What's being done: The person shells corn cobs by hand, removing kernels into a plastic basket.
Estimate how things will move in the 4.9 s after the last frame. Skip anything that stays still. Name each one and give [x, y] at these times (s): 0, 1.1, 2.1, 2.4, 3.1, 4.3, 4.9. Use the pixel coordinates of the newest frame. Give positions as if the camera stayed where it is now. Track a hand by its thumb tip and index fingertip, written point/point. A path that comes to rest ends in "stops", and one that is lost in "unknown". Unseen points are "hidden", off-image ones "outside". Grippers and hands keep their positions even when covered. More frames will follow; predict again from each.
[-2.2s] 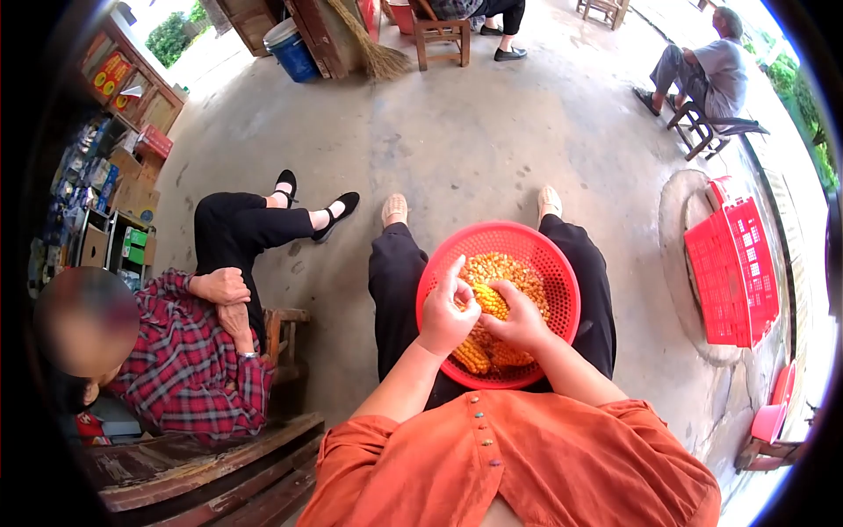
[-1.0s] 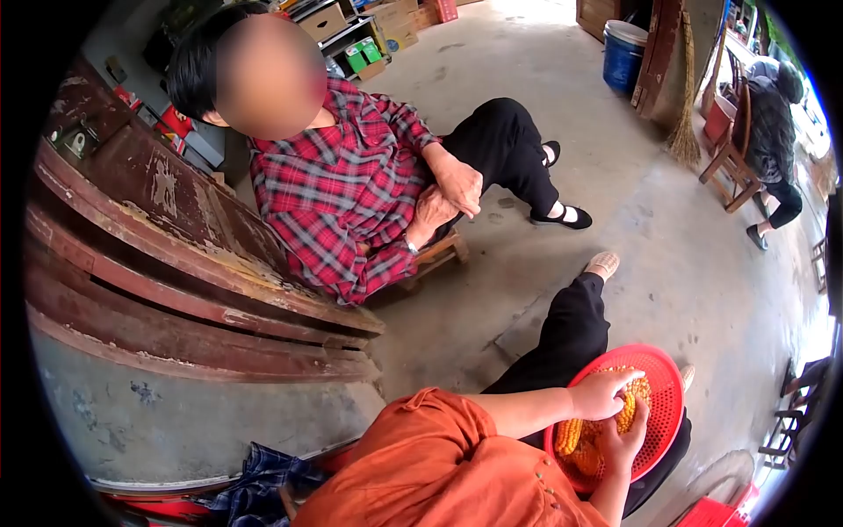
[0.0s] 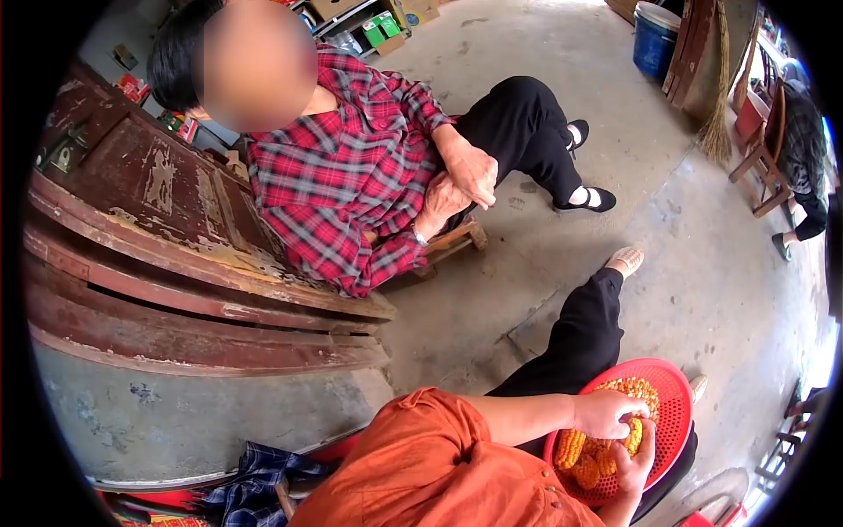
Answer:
left hand: [624, 431]/[647, 416] [621, 426]/[638, 413] [634, 407]/[640, 408] [632, 423]/[640, 415] [621, 424]/[630, 420] [626, 421]/[634, 418] [623, 414]/[633, 414]

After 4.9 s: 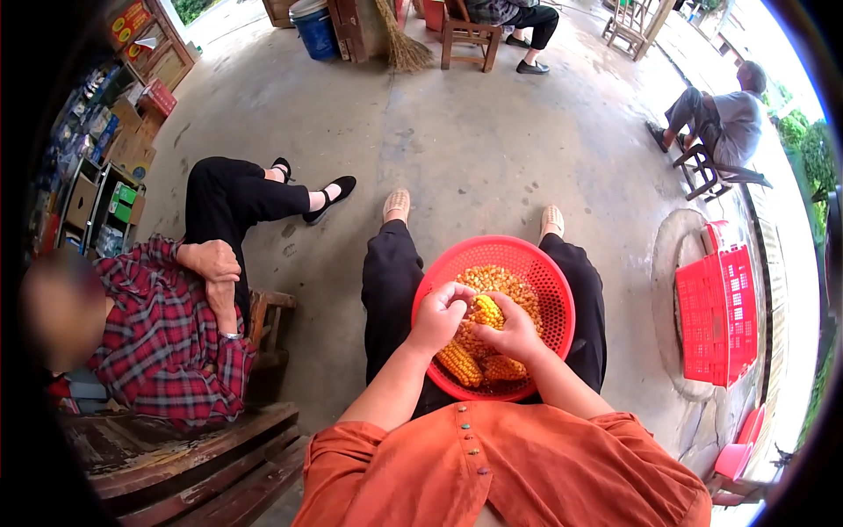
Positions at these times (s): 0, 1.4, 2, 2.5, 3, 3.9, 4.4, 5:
partly shelled yellow corn cob: [487, 312] [501, 309] [492, 312] [486, 321] [494, 309] [470, 304] stops
left hand: [464, 304]/[471, 296] [467, 299]/[466, 302] [477, 307]/[477, 298] [473, 318]/[477, 306] [481, 312]/[484, 297] [477, 319]/[481, 291] [466, 309]/[477, 288] [477, 314]/[485, 294]
right hand: [475, 328]/[482, 297] [486, 323]/[492, 292] [483, 328]/[490, 294] [488, 337]/[486, 302] [480, 326]/[488, 291] [499, 299]/[493, 294] [490, 300]/[486, 297] [494, 309]/[494, 305]

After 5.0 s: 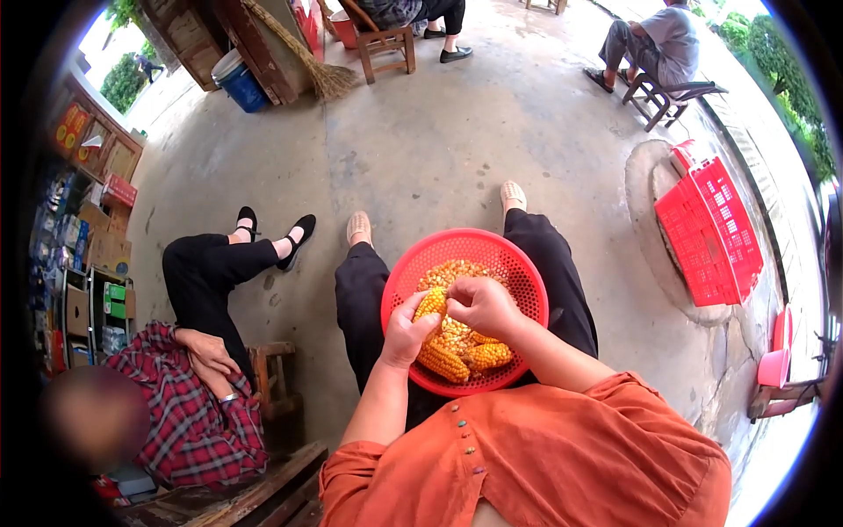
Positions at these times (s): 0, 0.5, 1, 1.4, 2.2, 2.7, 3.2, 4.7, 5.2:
partly shelled yellow corn cob: [431, 310] [436, 315] [433, 316] [433, 312] [439, 315] [431, 312] [435, 314] [445, 318] [448, 317]
left hand: [436, 314]/[441, 293] [438, 317]/[445, 295] [430, 319]/[441, 298] [435, 322]/[441, 288] [446, 325]/[450, 295] [434, 320]/[439, 287] [444, 326]/[446, 289] [449, 326]/[455, 296] [455, 327]/[459, 294]
right hand: [451, 305]/[452, 301] [457, 302]/[454, 305] [462, 290]/[460, 284] [451, 300]/[452, 297] [457, 310]/[453, 301] [457, 298]/[453, 294] [454, 305]/[455, 302] [465, 306]/[463, 306] [469, 304]/[466, 307]

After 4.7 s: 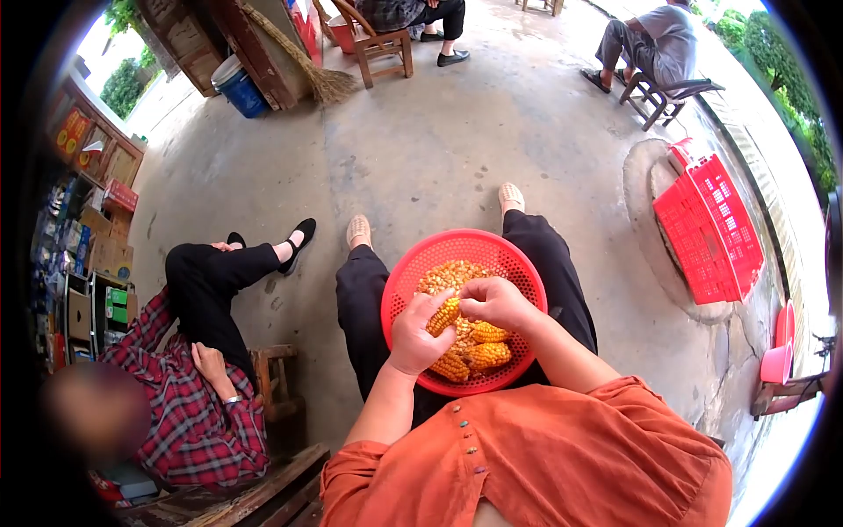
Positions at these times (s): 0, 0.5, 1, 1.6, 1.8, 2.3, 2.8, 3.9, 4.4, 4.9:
partly shelled yellow corn cob: [443, 316] [445, 316] [439, 314] [451, 323] [450, 325] [453, 325] [454, 321] [460, 335] [460, 334] [450, 324]
left hand: [446, 324]/[452, 294] [452, 325]/[456, 293] [448, 326]/[445, 296] [457, 334]/[459, 305] [457, 337]/[459, 308] [460, 338]/[460, 308] [458, 337]/[456, 305] [465, 349]/[466, 318] [465, 349]/[462, 317] [461, 337]/[455, 309]
right hand: [462, 305]/[460, 305] [466, 302]/[463, 305] [461, 297]/[459, 293] [479, 311]/[475, 306] [476, 311]/[473, 305] [478, 314]/[474, 309] [476, 309]/[477, 305] [482, 328]/[478, 320] [483, 330]/[478, 323] [475, 297]/[477, 293]

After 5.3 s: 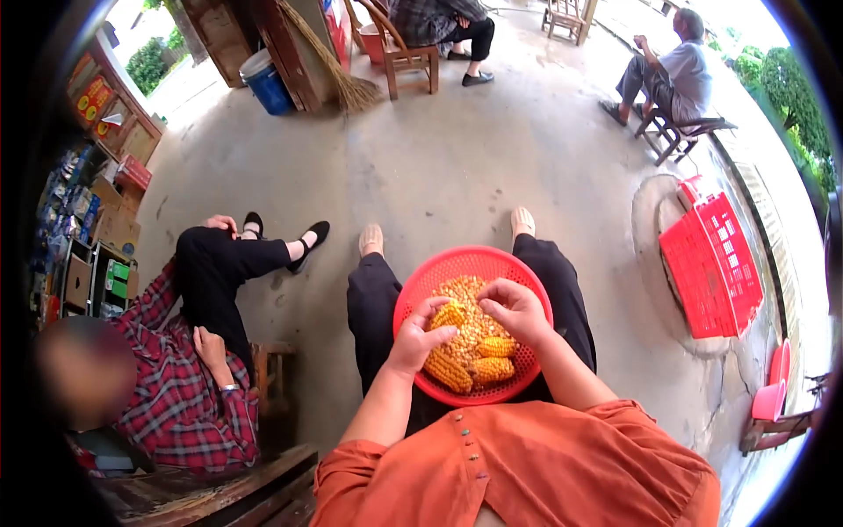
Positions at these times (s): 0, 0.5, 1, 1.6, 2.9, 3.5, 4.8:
partly shelled yellow corn cob: [445, 320] [451, 321] [456, 325] [456, 323] [461, 331] [454, 322] [438, 321]
right hand: [482, 304]/[480, 300] [479, 314]/[479, 308] [485, 318]/[484, 313] [483, 312]/[481, 309] [487, 325]/[484, 318] [488, 301]/[488, 302] [458, 309]/[458, 298]

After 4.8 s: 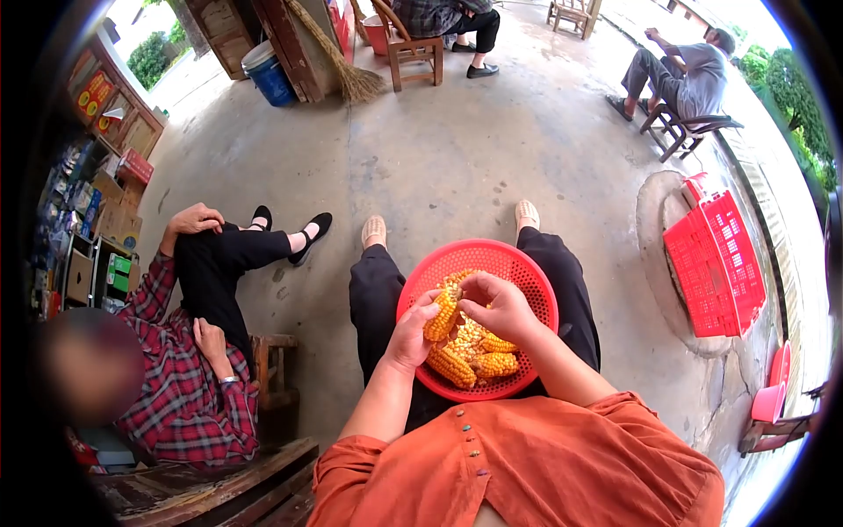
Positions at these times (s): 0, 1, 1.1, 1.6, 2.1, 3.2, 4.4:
partly shelled yellow corn cob: [441, 315] [449, 311] [449, 311] [449, 311] [441, 313] [448, 307] [460, 308]
left hand: [433, 304]/[448, 290] [455, 312]/[454, 300] [456, 312]/[456, 300] [456, 312]/[457, 305] [435, 301]/[445, 293] [462, 317]/[455, 289] [464, 322]/[457, 294]
right hand: [461, 304]/[462, 292] [472, 310]/[468, 297] [471, 310]/[468, 297] [471, 303]/[472, 296] [465, 296]/[464, 295] [470, 300]/[475, 299] [479, 298]/[475, 301]

